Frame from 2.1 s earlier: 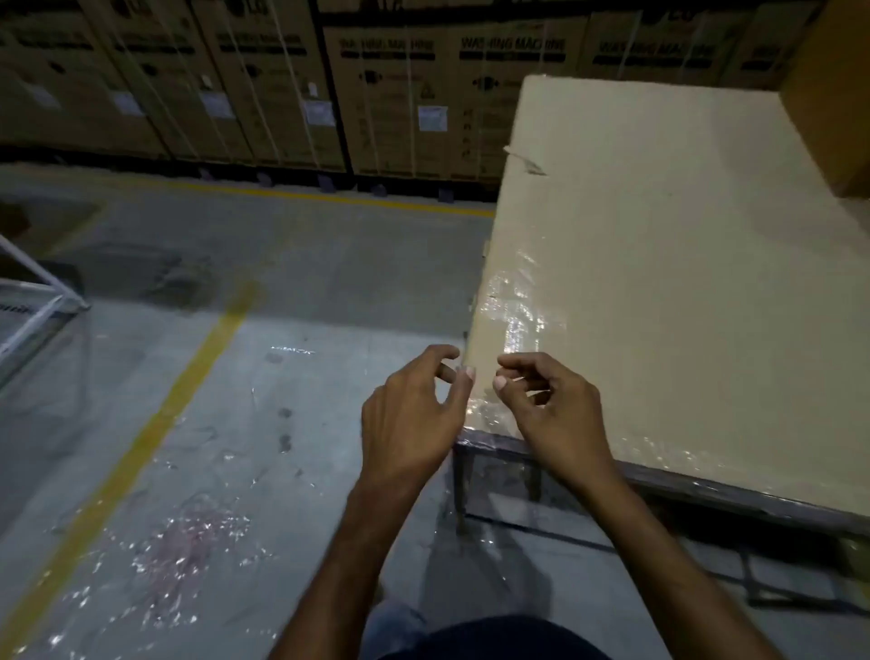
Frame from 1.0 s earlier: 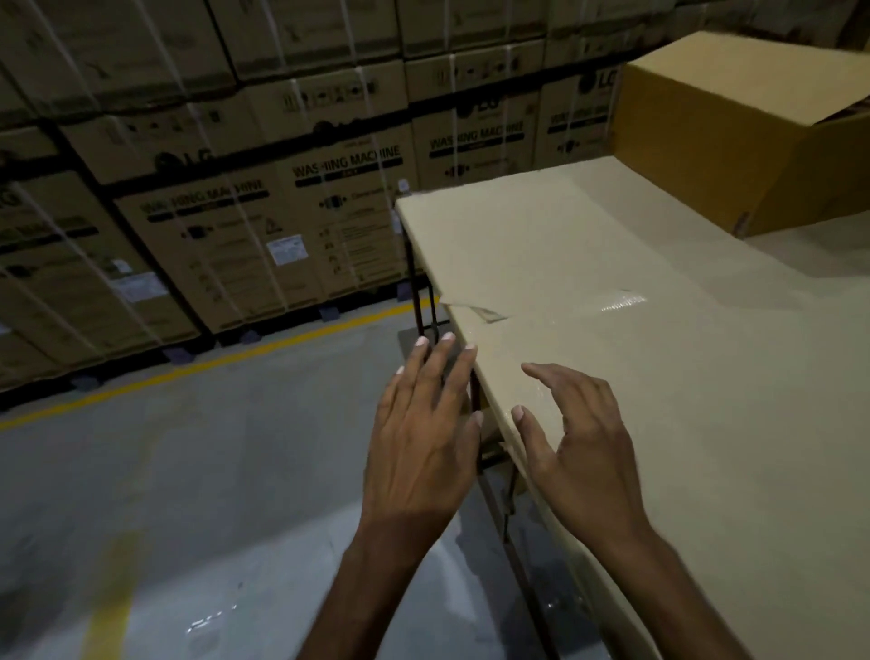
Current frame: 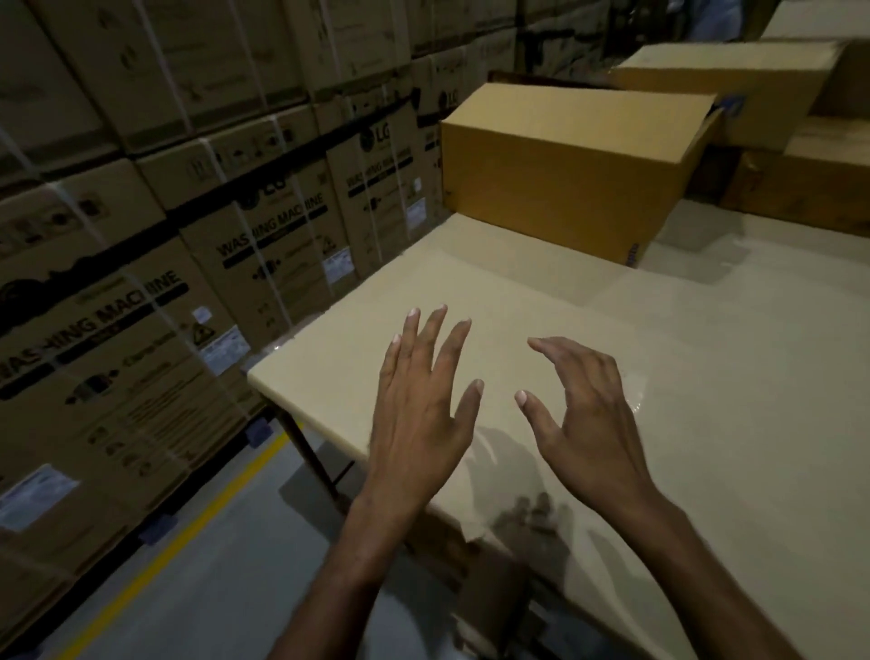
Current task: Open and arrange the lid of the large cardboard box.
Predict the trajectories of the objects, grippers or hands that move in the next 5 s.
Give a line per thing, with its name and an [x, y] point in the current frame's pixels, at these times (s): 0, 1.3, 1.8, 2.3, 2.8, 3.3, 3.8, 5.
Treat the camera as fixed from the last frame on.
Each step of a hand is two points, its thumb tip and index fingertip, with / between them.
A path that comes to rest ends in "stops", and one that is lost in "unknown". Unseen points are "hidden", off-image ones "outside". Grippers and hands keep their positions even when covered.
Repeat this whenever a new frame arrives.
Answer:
large plain yellow-brown cardboard box: [574, 170] [574, 170] [574, 170] [574, 170] [574, 170] [557, 171] [566, 189] [480, 217]
left hand: [475, 377]/[461, 319] [309, 254]/[320, 237] [293, 240]/[307, 225] [314, 187]/[327, 171] [390, 122]/[401, 101] [490, 67]/[503, 58] [528, 88]/[541, 84] [384, 114]/[402, 119]
right hand: [522, 389]/[531, 341] [322, 277]/[333, 258] [307, 258]/[320, 242] [315, 198]/[330, 181] [392, 125]/[406, 112] [473, 95]/[495, 95] [483, 102]/[501, 110] [400, 127]/[441, 120]

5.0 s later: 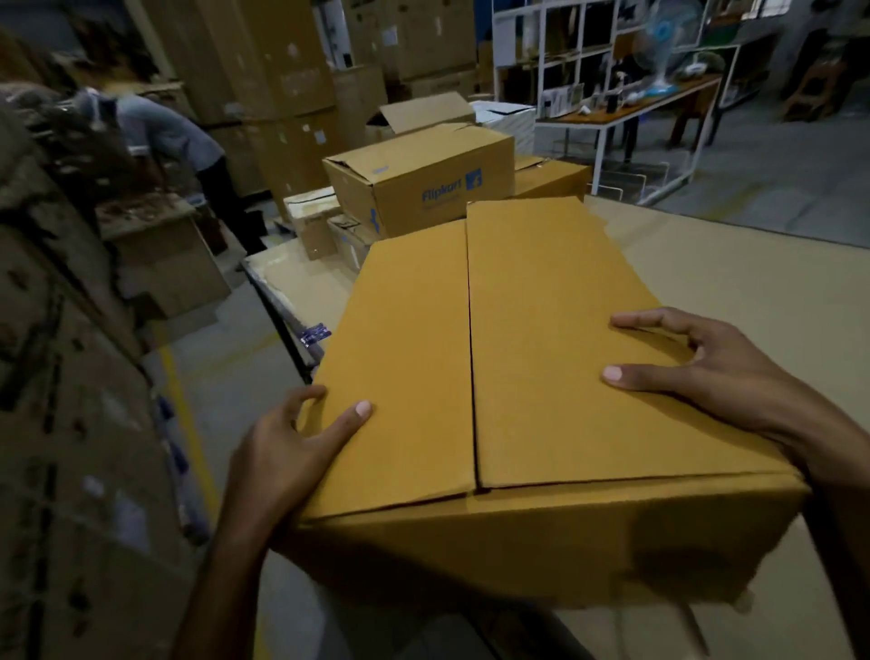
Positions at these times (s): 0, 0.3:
large plain yellow-brown cardboard box: [510, 401] [523, 427]
left hand: [371, 409]/[329, 391] [413, 468]/[361, 459]
right hand: [622, 380]/[615, 315] [706, 436]/[727, 419]

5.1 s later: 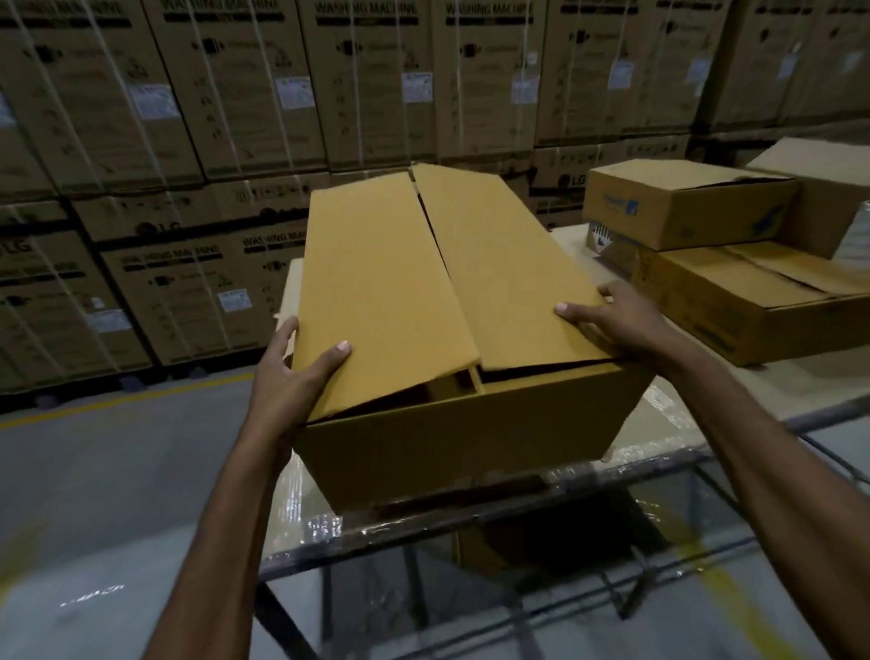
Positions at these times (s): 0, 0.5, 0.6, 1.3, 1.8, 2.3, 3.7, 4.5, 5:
large plain yellow-brown cardboard box: [455, 333] [496, 327] [501, 334] [525, 345] [557, 332] [531, 332] [533, 341] [537, 340] [529, 348]
left hand: [344, 342]/[294, 312] [412, 306]/[373, 289] [422, 312]/[383, 298] [452, 333]/[416, 319] [506, 294]/[499, 283] [384, 310]/[320, 274] [602, 258]/[595, 243] [663, 299]/[653, 292] [518, 276]/[509, 289]
right hand: [559, 302]/[595, 287] [578, 288]/[600, 295] [580, 293]/[604, 298] [595, 310]/[616, 305] [522, 304]/[508, 275] [386, 324]/[378, 291] [611, 257]/[603, 227] [659, 299]/[643, 299] [568, 263]/[562, 275]

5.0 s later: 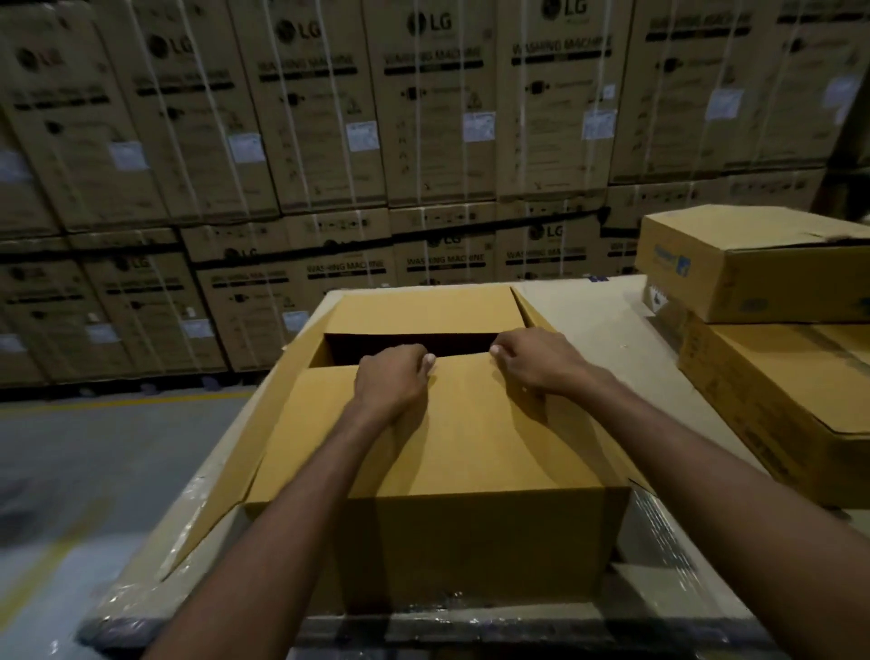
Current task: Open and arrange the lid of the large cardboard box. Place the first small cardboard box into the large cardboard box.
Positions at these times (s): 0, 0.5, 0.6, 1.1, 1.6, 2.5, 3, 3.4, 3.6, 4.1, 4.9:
large plain yellow-brown cardboard box: [438, 442] [448, 463] [449, 477] [446, 502] [441, 461] [420, 365] [426, 383] [427, 386] [432, 387] [432, 438] [429, 459]
left hand: [430, 355]/[426, 366] [431, 290]/[418, 309] [442, 339]/[431, 351] [440, 624]/[448, 570] [436, 412]/[430, 415] [391, 288]/[387, 251] [377, 304]/[380, 287] [380, 318]/[381, 284] [389, 335]/[388, 292] [501, 383]/[491, 356] [662, 445]/[641, 414]
right hand: [494, 345]/[495, 356] [507, 299]/[525, 323] [523, 358]/[532, 385] [533, 561]/[482, 547] [462, 414]/[447, 410] [468, 289]/[455, 246] [486, 312]/[475, 285] [482, 319]/[475, 278] [490, 335]/[484, 296] [546, 396]/[531, 359] [671, 484]/[651, 464]

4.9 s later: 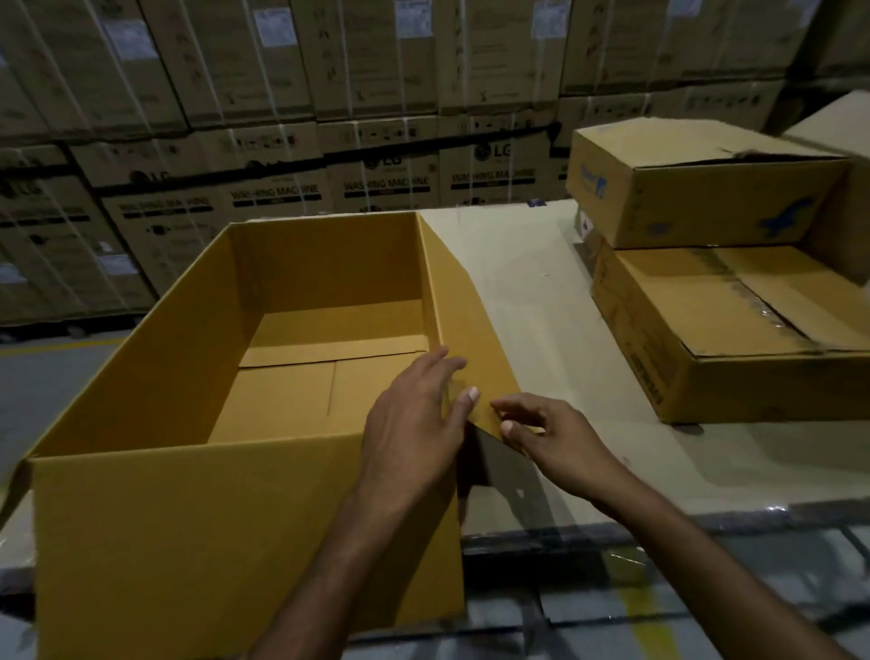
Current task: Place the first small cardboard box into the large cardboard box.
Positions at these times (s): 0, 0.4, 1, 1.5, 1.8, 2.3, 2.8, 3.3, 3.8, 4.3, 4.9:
large plain yellow-brown cardboard box: [279, 401] [311, 375] stops
small cardboard box with printed tape: [734, 327] [734, 327] [789, 317] [796, 321] [782, 328] [754, 337] [722, 365] [716, 384] [736, 407] [847, 309] [842, 91]
left hand: [484, 382]/[477, 349] [671, 357]/[665, 339] [727, 326]/[699, 312] [710, 336]/[689, 323] [707, 340]/[681, 322] [668, 337]/[613, 327] [634, 367]/[587, 369] [630, 376]/[583, 375] [652, 414]/[598, 403] [732, 378]/[612, 331] [664, 242]/[537, 167]
right hand: [508, 417]/[494, 398] [666, 367]/[654, 355] [820, 331]/[815, 322] [827, 323]/[825, 324] [835, 324]/outside [827, 338]/outside [801, 380]/[868, 383] [808, 393]/[866, 406] [851, 419]/outside outside outside

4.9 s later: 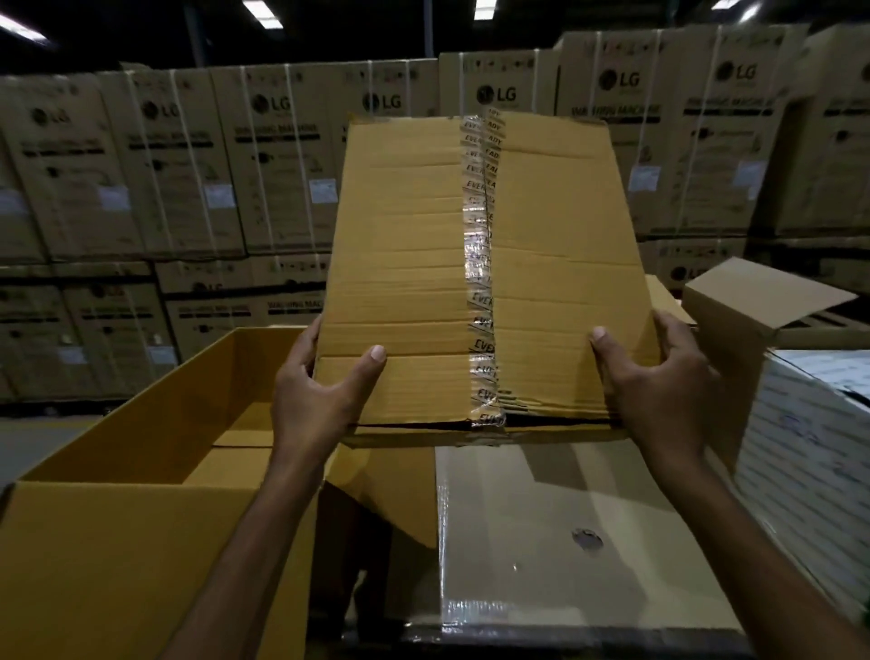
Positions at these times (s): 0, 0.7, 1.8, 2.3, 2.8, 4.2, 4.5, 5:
small cardboard box with printed tape: [483, 279] [240, 259] [241, 389] [256, 420] [249, 420] [249, 416] [214, 410] [202, 408]
left hand: [379, 351]/[324, 308] [138, 284]/[104, 262] [182, 363]/[167, 369] [194, 436]/[204, 418] [248, 417]/[265, 419] [250, 438]/[256, 434] [200, 391]/[202, 397] [112, 375]/[122, 370]
right hand: [604, 324]/[660, 302] [321, 281]/[362, 261] [297, 359]/[334, 362] [282, 432]/[321, 420] [244, 427]/[278, 401] [263, 403]/[261, 414] [224, 372]/[215, 375] [155, 393]/[143, 383]

